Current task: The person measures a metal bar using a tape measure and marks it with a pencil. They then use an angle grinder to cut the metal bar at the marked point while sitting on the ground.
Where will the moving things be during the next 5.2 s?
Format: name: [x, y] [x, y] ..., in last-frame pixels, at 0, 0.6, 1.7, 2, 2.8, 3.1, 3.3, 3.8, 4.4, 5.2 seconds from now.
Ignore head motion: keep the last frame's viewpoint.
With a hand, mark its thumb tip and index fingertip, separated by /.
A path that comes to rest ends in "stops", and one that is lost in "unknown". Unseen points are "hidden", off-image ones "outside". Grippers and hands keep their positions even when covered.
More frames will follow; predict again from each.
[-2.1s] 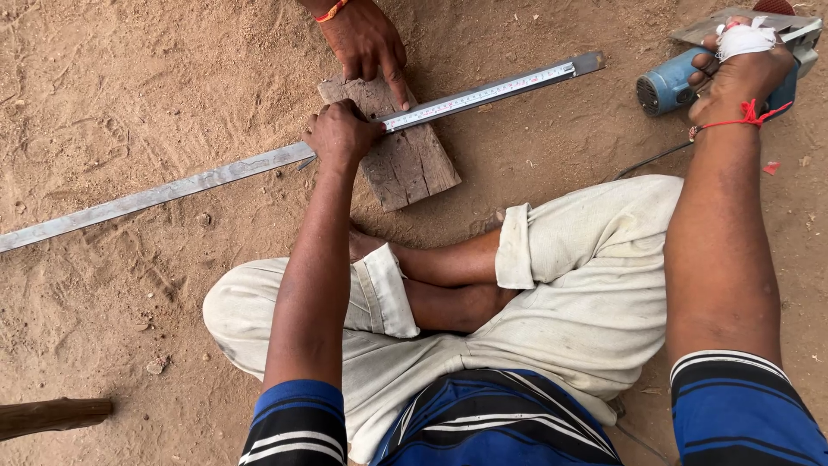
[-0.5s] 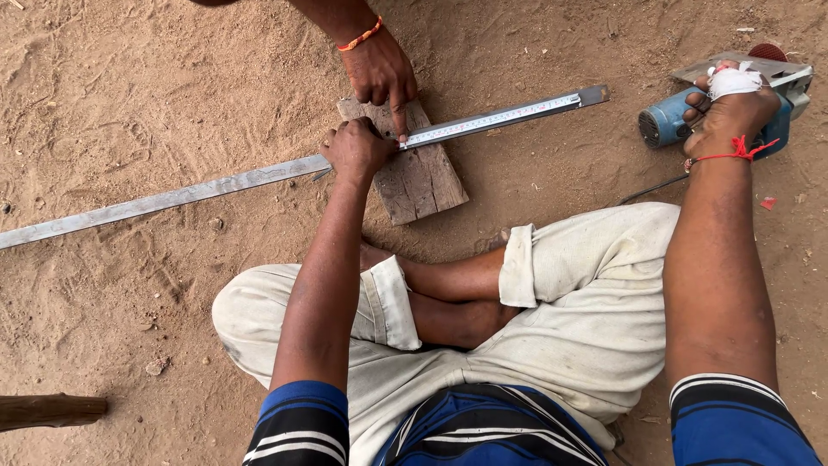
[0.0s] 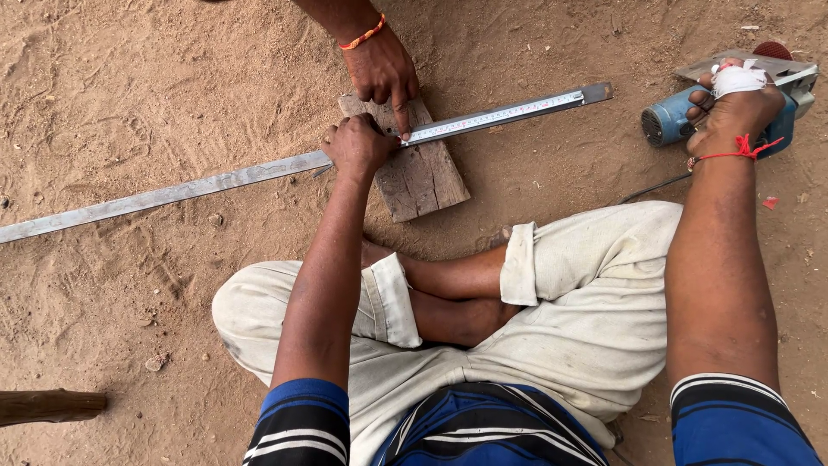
right hand: [734, 61]/[732, 60] [731, 62]/[728, 61] [729, 56]/[720, 61] [730, 55]/[721, 61] [731, 55]/[724, 57] [732, 55]/[725, 54] [733, 54]/[728, 52] [736, 47]/[730, 47] [729, 55]/[726, 54] [598, 133]/[598, 114]

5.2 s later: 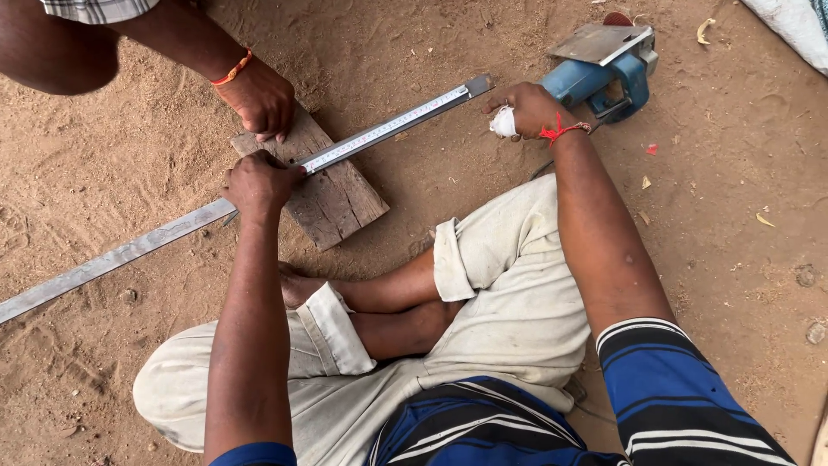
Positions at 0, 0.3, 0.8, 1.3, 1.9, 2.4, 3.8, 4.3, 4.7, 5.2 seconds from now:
tape measure: [298, 168] [295, 171] [295, 166] [294, 164] [298, 162] [313, 151] [313, 153] stops
left hand: [304, 173]/[275, 171] [302, 174]/[274, 171] [302, 171]/[275, 170] [302, 171]/[274, 169] [303, 166]/[286, 166] [323, 154]/[300, 153] [323, 156]/[300, 156] stops
right hand: [494, 125]/[489, 108] [493, 135]/[476, 102] [507, 137]/[472, 93] [520, 125]/[494, 78] [510, 130]/[489, 76] [507, 130]/[488, 76] [513, 125]/[490, 72] [501, 143]/[470, 94] stops

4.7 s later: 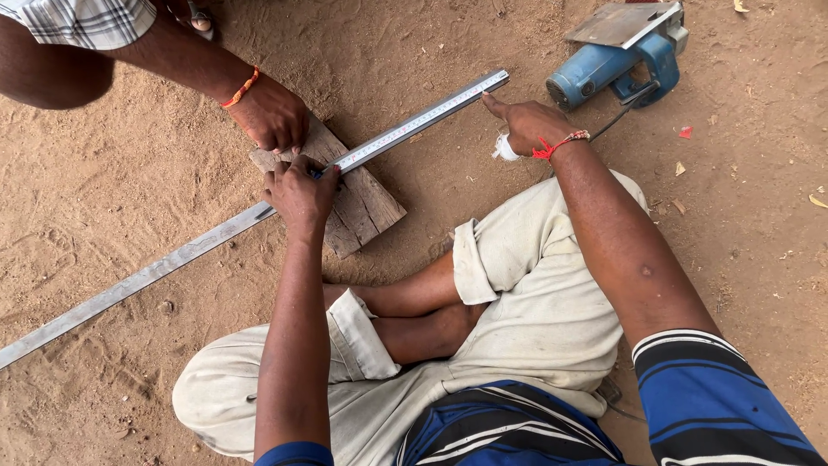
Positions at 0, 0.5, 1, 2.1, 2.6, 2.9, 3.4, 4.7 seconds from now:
tape measure: [329, 168] [329, 173] [316, 192] [325, 190] [323, 187] [320, 190] [295, 186] [279, 197]
long flat metal bar: [255, 214] [255, 214] [255, 214] [255, 214] [255, 214] [255, 214] [255, 214] [215, 230]
left hand: [338, 175]/[319, 174] [339, 174]/[319, 174] [326, 191]/[307, 189] [331, 192]/[317, 186] [329, 189]/[315, 185] [327, 190]/[312, 185] [308, 192]/[291, 187] [292, 203]/[279, 205]
right hand: [517, 147]/[485, 97] [514, 149]/[484, 97] [513, 159]/[486, 106] [353, 258]/[342, 197] [385, 262]/[350, 208] [473, 93]/[465, 84] [501, 75]/[504, 73] [489, 65]/[488, 54]

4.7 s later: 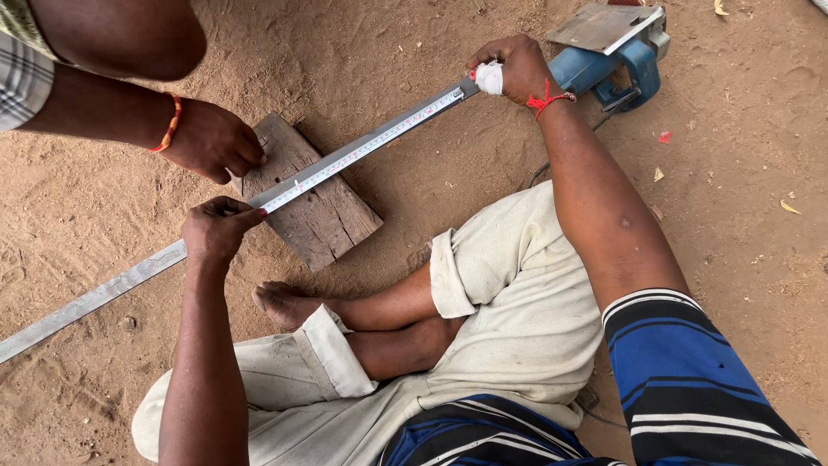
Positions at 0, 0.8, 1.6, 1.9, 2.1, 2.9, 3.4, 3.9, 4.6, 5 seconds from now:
tape measure: [251, 208] [258, 211] [263, 219] [263, 213] [266, 212] [296, 198] [302, 197] [299, 197] [301, 197] [272, 207]
long flat metal bar: [176, 251] [186, 253] [192, 255] [192, 255] [192, 255] [192, 255] [192, 255] [192, 255] [192, 255] [140, 281]
left hand: [264, 215]/[250, 217] [269, 215]/[254, 215] [275, 216]/[260, 217] [276, 218]/[262, 219] [277, 216]/[263, 216] [302, 201]/[287, 198] [306, 198]/[290, 195] [306, 199]/[291, 196] [310, 199]/[295, 196] [284, 208]/[269, 208]
right hand: [474, 77]/[473, 64] [501, 74]/[495, 69] [518, 79]/[540, 8] [503, 131]/[478, 83] [495, 139]/[466, 98] [505, 144]/[467, 108] [502, 156]/[472, 114] [500, 158]/[467, 112] [511, 141]/[467, 110] [455, 124]/[449, 101]

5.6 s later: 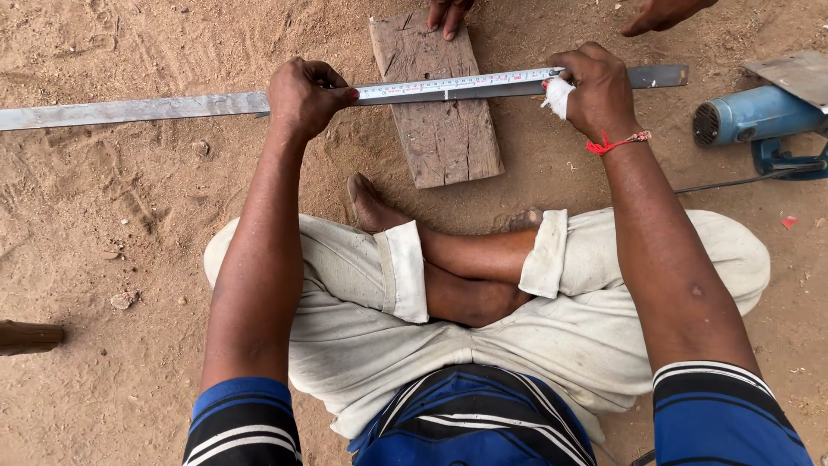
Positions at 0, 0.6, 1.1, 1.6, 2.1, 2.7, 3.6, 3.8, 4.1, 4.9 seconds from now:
tape measure: [343, 92] [362, 88] [388, 89] [390, 88] [422, 88] [422, 88] [426, 87] [428, 75] [427, 83] [443, 80]
long flat metal bar: [261, 102] [261, 102] [261, 102] [261, 102] [261, 102] [344, 90] [366, 72] stops
left hand: [355, 97]/[339, 91] [375, 95]/[358, 86] [398, 93]/[385, 85] [398, 95]/[386, 86] [428, 94]/[417, 83] [426, 91]/[413, 80] [431, 94]/[417, 83] [436, 88]/[422, 75] [435, 89]/[421, 76] [447, 87]/[436, 77]
right hand: [548, 83]/[551, 67] [544, 89]/[550, 75] [556, 93]/[563, 80] [562, 90]/[568, 80] [593, 93]/[594, 81] [649, 69]/[648, 57] [591, 107]/[600, 99] [591, 160]/[576, 151] [591, 163]/[590, 96] [590, 169]/[605, 93]

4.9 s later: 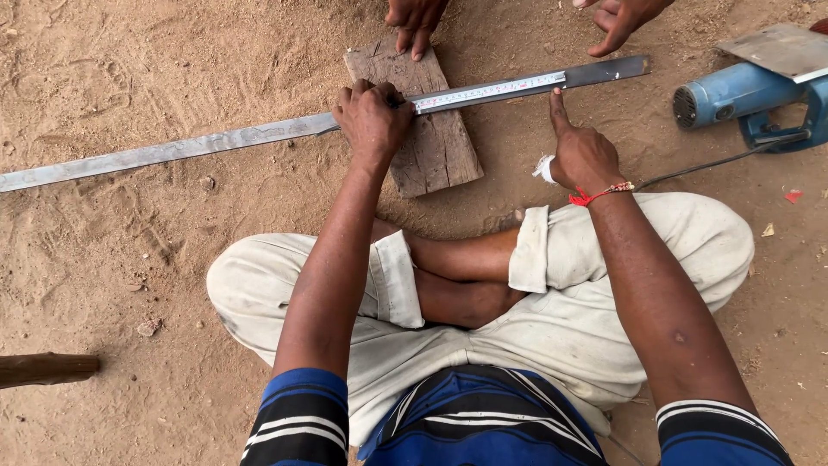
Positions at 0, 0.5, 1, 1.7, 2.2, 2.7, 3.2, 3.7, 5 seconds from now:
tape measure: [402, 106] [392, 99] [418, 85] [438, 83] [439, 83] [438, 78] stops
left hand: [407, 112]/[396, 104] [401, 106]/[386, 96] [428, 94]/[414, 90] [447, 92]/[433, 84] [449, 91]/[434, 83] stops
right hand: [560, 165]/[559, 90] [562, 156]/[560, 85] [565, 158]/[558, 99] [561, 159]/[553, 99] [560, 152]/[566, 84] [553, 152]/[549, 85] [583, 136]/[606, 74] [577, 153]/[574, 95] [583, 136]/[610, 70]

